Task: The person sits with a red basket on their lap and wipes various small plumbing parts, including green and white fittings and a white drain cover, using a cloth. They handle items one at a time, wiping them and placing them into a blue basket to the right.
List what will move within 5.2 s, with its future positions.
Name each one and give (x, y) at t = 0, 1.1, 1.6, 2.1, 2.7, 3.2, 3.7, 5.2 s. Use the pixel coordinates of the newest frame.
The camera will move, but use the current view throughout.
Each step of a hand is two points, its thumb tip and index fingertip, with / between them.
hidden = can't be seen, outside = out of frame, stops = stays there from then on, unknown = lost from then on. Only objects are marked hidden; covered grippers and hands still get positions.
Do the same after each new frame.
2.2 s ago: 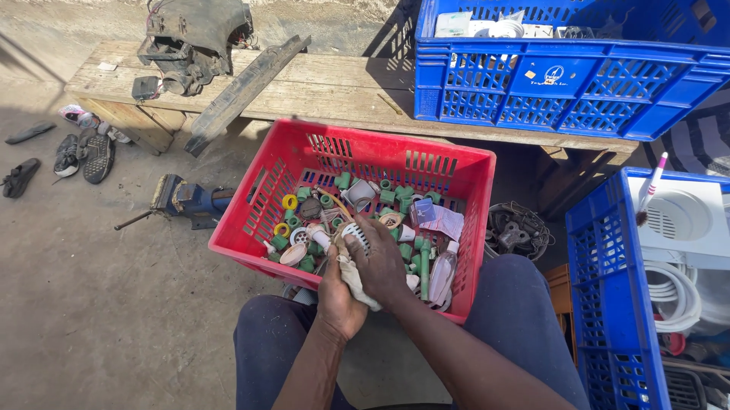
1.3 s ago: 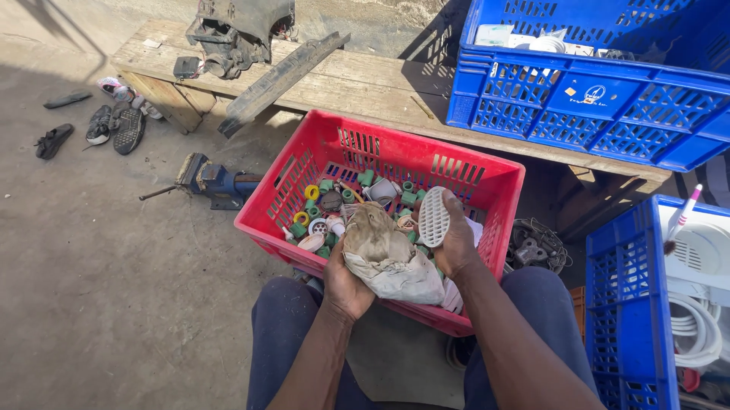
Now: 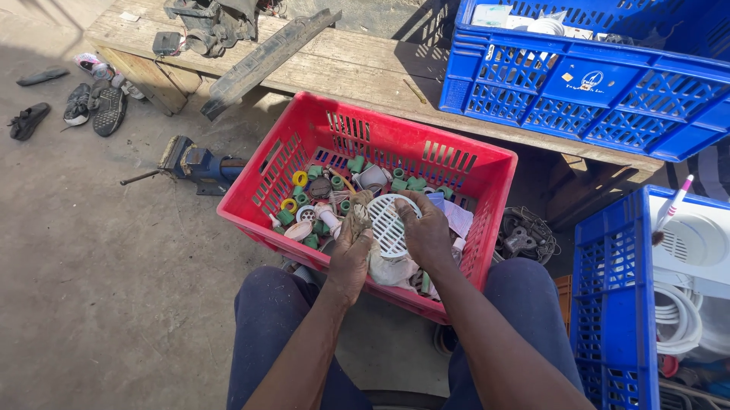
dirty beige cloth: (379, 253) (387, 264) (366, 267) (387, 262) (375, 251) (363, 238) (361, 233) (325, 218)
round white slotted drain cover: (390, 224) (389, 243) (380, 245) (392, 217) (455, 202) outside (720, 311) hidden
green pipe with elbow end: (425, 281) (425, 281) (425, 281) (425, 281) (425, 281) (425, 281) (425, 281) (431, 233)
left hand: (369, 232)/(362, 211) (367, 226)/(373, 205) (348, 210)/(362, 220) (370, 222)/(367, 213) (365, 210)/(354, 206) (336, 201)/(328, 197) (332, 202)/(326, 198) (299, 183)/(302, 181)
right hand: (396, 201)/(398, 191) (398, 209)/(396, 214) (386, 202)/(385, 207) (410, 204)/(404, 214) (442, 176)/(446, 183) outside (718, 355)/(710, 343) (442, 241)/(447, 254)

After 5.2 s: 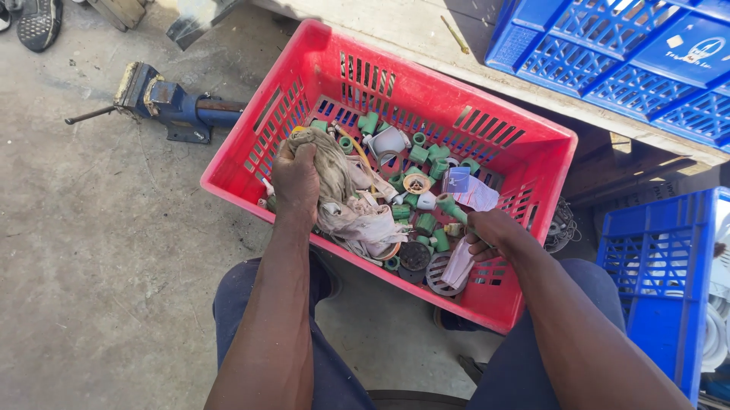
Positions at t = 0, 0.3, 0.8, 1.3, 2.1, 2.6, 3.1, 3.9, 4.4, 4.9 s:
dirty beige cloth: (342, 196) (355, 190) (375, 181) (363, 205) (404, 199) (410, 184) (403, 189) (399, 213) (418, 235) (394, 206)
green pipe with elbow end: (460, 215) (447, 197) (415, 177) (421, 182) (382, 223) (410, 247) (426, 211) (418, 222) (458, 205) (438, 195)
left hand: (311, 149)/(314, 146) (342, 139)/(342, 131) (380, 170)/(372, 160) (356, 181)/(357, 174) (389, 159)/(393, 171) (409, 182)/(410, 168) (394, 180)/(414, 182) (418, 211)/(410, 201) (471, 229)/(441, 223) (418, 200)/(409, 191)
right hand: (466, 221)/(468, 235) (462, 219)/(450, 202) (424, 211)/(421, 180) (427, 203)/(427, 181) (412, 187)/(410, 188) (427, 171)/(418, 185) (460, 153)/(444, 168) (441, 153)/(437, 167) (490, 153)/(478, 171) (479, 131)/(457, 148)

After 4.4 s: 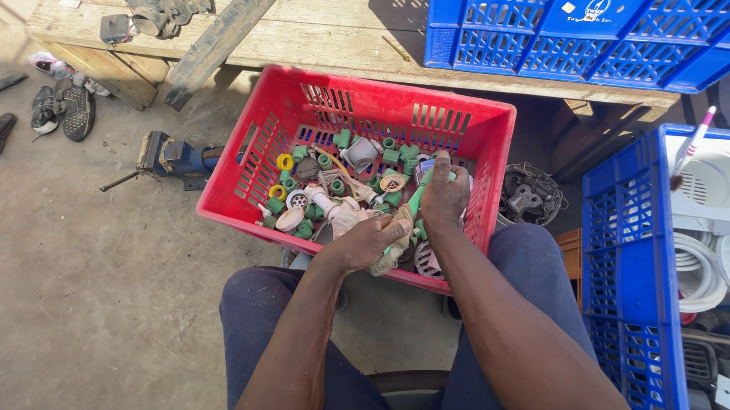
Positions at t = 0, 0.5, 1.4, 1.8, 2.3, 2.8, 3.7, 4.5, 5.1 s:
dirty beige cloth: (386, 237) (360, 214) (329, 214) (325, 209) (326, 208) (325, 213) (305, 216) (287, 203) (337, 204)
green pipe with elbow end: (416, 203) (392, 197) (410, 177) outside (674, 305) (662, 305) (698, 312) stops
green ribbed threaded coupling: hidden hidden (399, 211) (399, 211) (399, 211) (399, 211) (399, 211) (383, 217) (363, 188)
left hand: (424, 221)/(410, 223) (375, 205)/(374, 200) (300, 186)/(312, 179) (301, 184)/(301, 182) (299, 186)/(298, 182) (302, 187)/(301, 183) (229, 177)/(246, 190) (230, 166)/(245, 164) (320, 192)/(325, 179)
right hand: (444, 152)/(442, 170) (422, 135)/(411, 154) (413, 190)/(400, 165) outside/(713, 263) (693, 319)/(661, 296) (676, 297)/(676, 313) (660, 202)/(651, 195) (388, 226)/(385, 212) (371, 197)/(364, 173)

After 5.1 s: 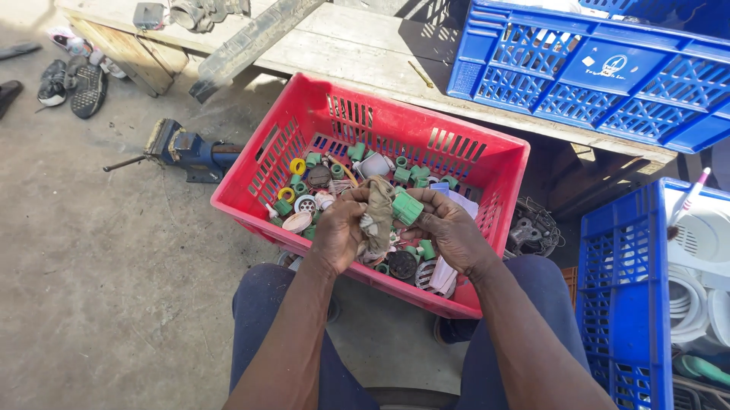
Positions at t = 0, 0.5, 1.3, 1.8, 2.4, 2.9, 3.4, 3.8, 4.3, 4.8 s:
dirty beige cloth: (376, 219) (378, 228) (405, 221) (389, 251) (401, 222) (368, 234) (402, 229) (384, 231) (379, 225) (386, 225)
green ribbed threaded coupling: (406, 207) (412, 215) hidden hidden hidden (380, 215) (393, 216) (404, 218) (411, 208) (387, 222)
left hand: (361, 206)/(367, 194) (370, 222)/(374, 207) (404, 211)/(396, 217) (375, 207)/(386, 218) (401, 208)/(388, 218) (344, 197)/(362, 204) (404, 212)/(401, 196) (359, 191)/(373, 194) (353, 192)/(365, 178) (375, 199)/(383, 200)
right hand: (410, 216)/(404, 193) (418, 212)/(407, 203) (401, 207)/(398, 233) (382, 218)/(394, 218) (404, 210)/(400, 230) (392, 197)/(379, 199) (418, 189)/(408, 201) (421, 187)/(387, 204) (423, 180)/(396, 195) (394, 198)/(395, 212)

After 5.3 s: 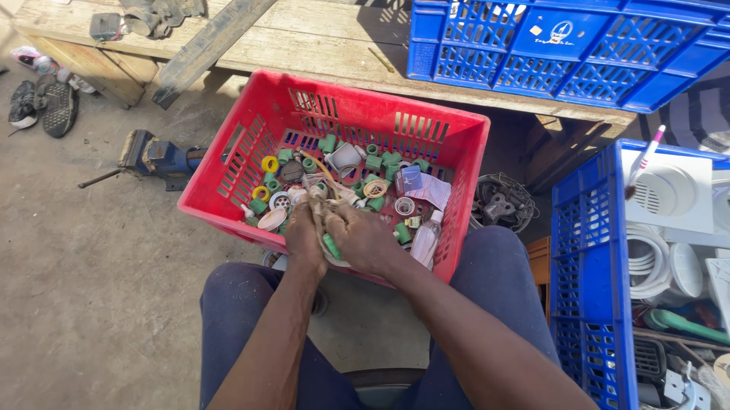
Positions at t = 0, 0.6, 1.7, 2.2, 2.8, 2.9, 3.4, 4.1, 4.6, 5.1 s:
dirty beige cloth: (324, 228) (346, 233) (319, 223) (310, 215) (358, 223) (362, 216) (367, 228) (367, 224) (372, 233) (373, 234)
green ribbed threaded coupling: (331, 244) (658, 248) hidden hidden hidden hidden hidden hidden hidden hidden
small green pipe fitting: (403, 232) (403, 232) (403, 232) (396, 220) (387, 201) (386, 191) (391, 190) (385, 203) (385, 212) (381, 213)
left hand: (309, 198)/(320, 197) (306, 195)/(315, 190) (273, 205)/(278, 184) (270, 186)/(271, 173) (351, 203)/(348, 175) (351, 197)/(338, 183) (352, 189)/(374, 196) (367, 210)/(367, 188) (383, 236)/(367, 217) (389, 210)/(376, 202)
right hand: (333, 215)/(336, 223) (644, 230)/(646, 235) (485, 187)/(487, 185) (413, 245)/(412, 240) (381, 211)/(378, 200) (375, 205)/(375, 197) (389, 185)/(400, 186) (377, 205)/(383, 188) (389, 215)/(372, 206) (396, 202)/(393, 195)

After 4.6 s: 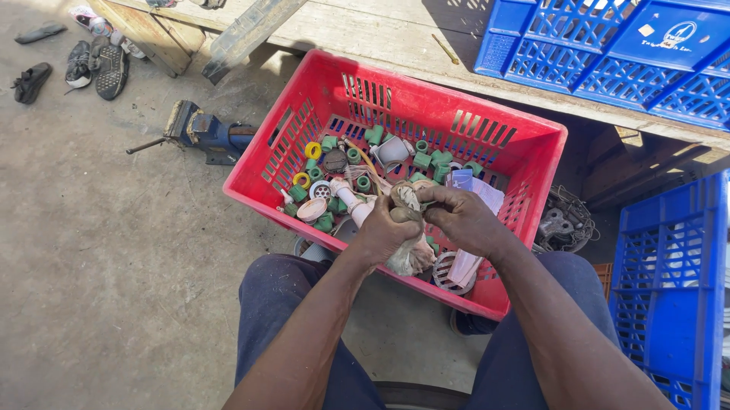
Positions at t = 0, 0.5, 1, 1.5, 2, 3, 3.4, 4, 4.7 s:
dirty beige cloth: (407, 228) (408, 229) (394, 228) (395, 233) (412, 240) (414, 234) (408, 230) (409, 235) (420, 235)
small green pipe fitting: (423, 207) (418, 208) (413, 208) (408, 208) (420, 215) (418, 203) (443, 195) (448, 195) (466, 205)
left hand: (419, 232)/(402, 211) (429, 206)/(415, 196) (395, 185)/(386, 182) (408, 191)/(394, 194) (413, 190)/(423, 188) (416, 212)/(414, 194) (411, 200)/(406, 199) (404, 212)/(408, 202) (406, 237)/(402, 236)
right hand: (428, 212)/(411, 200) (436, 198)/(433, 190) (400, 212)/(404, 216) (395, 223)/(407, 213) (414, 187)/(426, 206) (424, 177)/(431, 195) (458, 171)/(441, 198) (449, 173)/(435, 177) (452, 184)/(447, 186)

